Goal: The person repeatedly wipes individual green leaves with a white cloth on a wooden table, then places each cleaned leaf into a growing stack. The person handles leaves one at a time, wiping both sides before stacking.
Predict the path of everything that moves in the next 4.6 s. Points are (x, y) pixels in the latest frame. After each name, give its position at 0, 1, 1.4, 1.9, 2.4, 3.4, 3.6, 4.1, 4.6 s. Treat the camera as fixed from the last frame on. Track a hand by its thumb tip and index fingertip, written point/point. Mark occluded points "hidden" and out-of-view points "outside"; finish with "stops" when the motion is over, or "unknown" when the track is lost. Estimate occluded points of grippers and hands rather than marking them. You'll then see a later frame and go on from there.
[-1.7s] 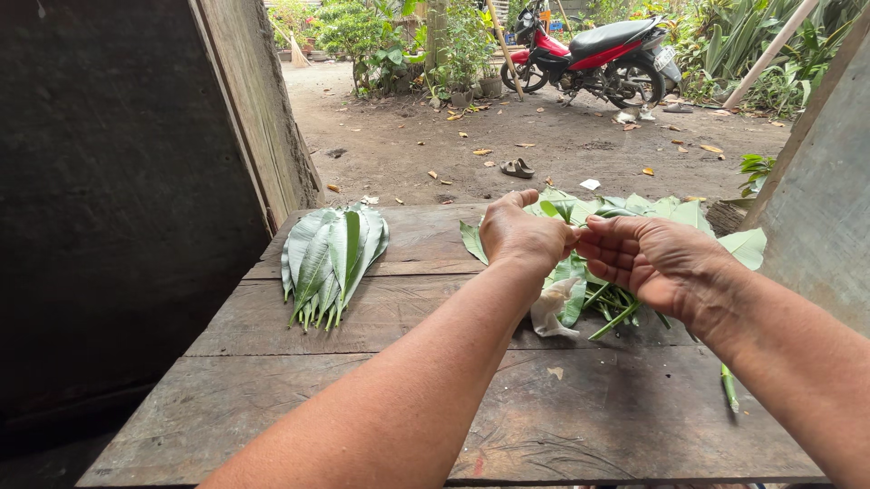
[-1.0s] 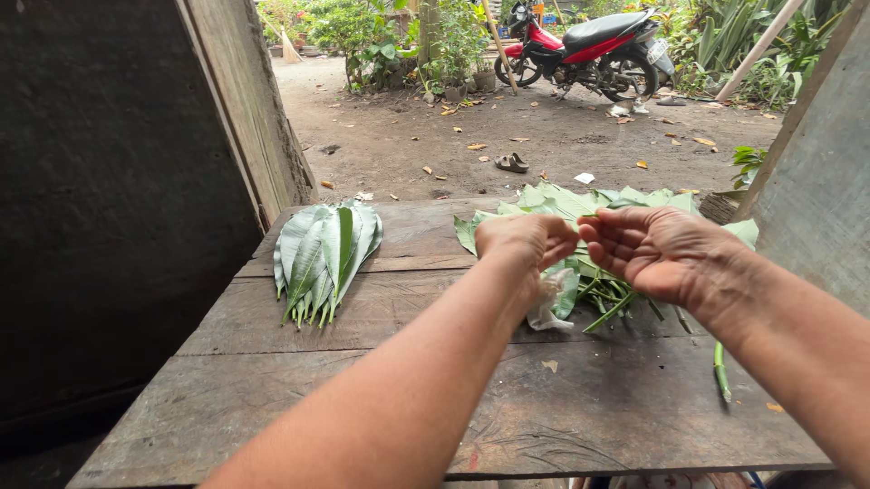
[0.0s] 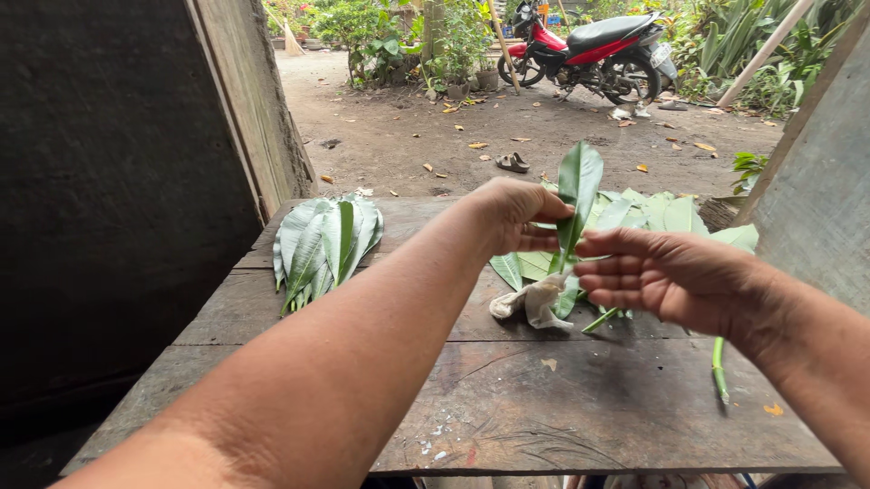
glossy green leaf: (576, 194) (489, 231) (451, 278) (433, 285) (410, 315) (401, 334) (399, 336) (390, 316) (401, 341)
white cloth: (534, 302) (534, 302) (534, 302) (534, 302) (534, 302) (514, 305) (444, 300) (371, 360) (378, 287)
left hand: (575, 210)/(576, 206) (470, 255)/(471, 237) (438, 304)/(444, 282) (420, 306)/(416, 284) (401, 346)/(388, 307) (422, 406)/(397, 332) (415, 421)/(394, 332) (422, 418)/(380, 297) (420, 416)/(372, 342)
right hand: (602, 234)/(585, 248) (514, 241)/(506, 247) (469, 283)/(464, 290) (453, 290)/(452, 295) (421, 327)/(433, 324) (524, 301)/(513, 291) (470, 299)/(454, 290) (403, 352)/(397, 346) (407, 277)/(396, 278)

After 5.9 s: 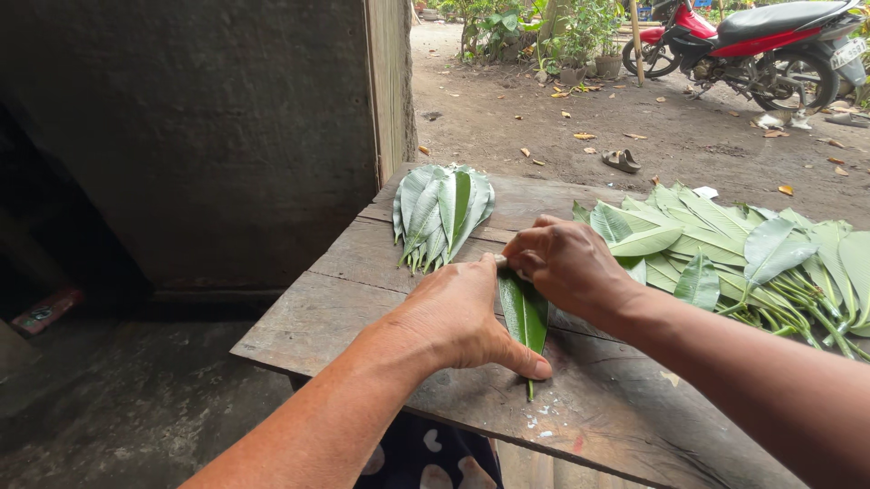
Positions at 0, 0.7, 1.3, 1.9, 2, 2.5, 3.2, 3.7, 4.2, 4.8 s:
glossy green leaf: (525, 312) (528, 293) (531, 263) (535, 301) (533, 304) (530, 313) (530, 302) (528, 291) (525, 295) (540, 273)
white cloth: (504, 262) (584, 257) (581, 240) (553, 292) (543, 310) (516, 275) (557, 275) (531, 330) (591, 271) (602, 280)
left hand: (541, 386)/(489, 285) (558, 361)/(513, 308) (548, 300)/(532, 281) (542, 320)/(530, 298) (539, 320)/(512, 289) (546, 336)/(503, 284) (544, 358)/(504, 294) (539, 389)/(507, 294) (518, 374)/(498, 309) (515, 321)/(493, 255)
right hand: (515, 262)/(508, 256) (588, 242)/(571, 237) (586, 224)/(565, 227) (549, 285)/(544, 280) (533, 299)/(529, 288) (525, 275)/(520, 274) (549, 265)/(544, 266) (524, 321)/(525, 314) (580, 264)/(580, 255) (558, 269)/(546, 285)

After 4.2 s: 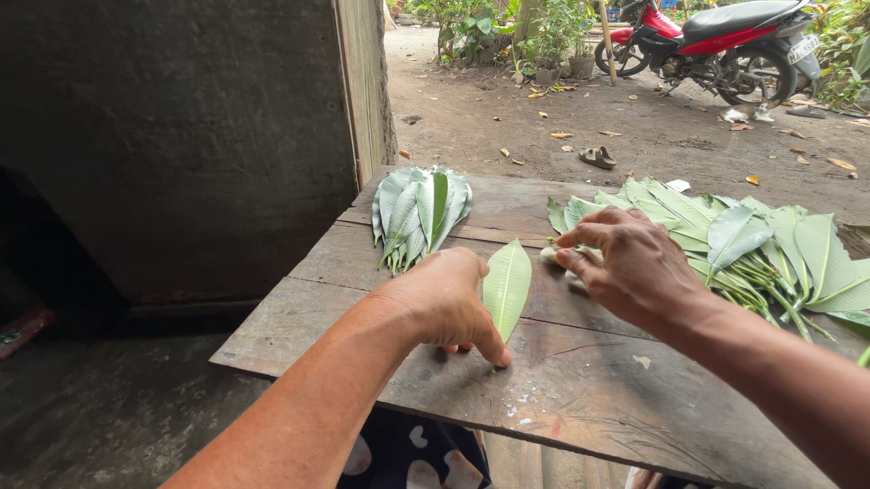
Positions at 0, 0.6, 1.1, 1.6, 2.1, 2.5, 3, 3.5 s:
glossy green leaf: (506, 289) (520, 268) (519, 269) (510, 262) (507, 258) (486, 197) (448, 153) (434, 165)
left hand: (500, 367)/(481, 305) (496, 315)/(475, 252) (511, 322)/(494, 275) (522, 287)/(509, 280) (492, 287)/(494, 257) (471, 229)/(480, 203) (431, 179)/(433, 152) (420, 188)/(425, 169)
right hand: (559, 258)/(560, 250) (537, 264)/(527, 280) (525, 265)/(519, 267) (523, 272)/(520, 262) (520, 278)/(514, 270) (499, 219)/(490, 211) (457, 173)/(454, 166) (435, 189)/(437, 182)

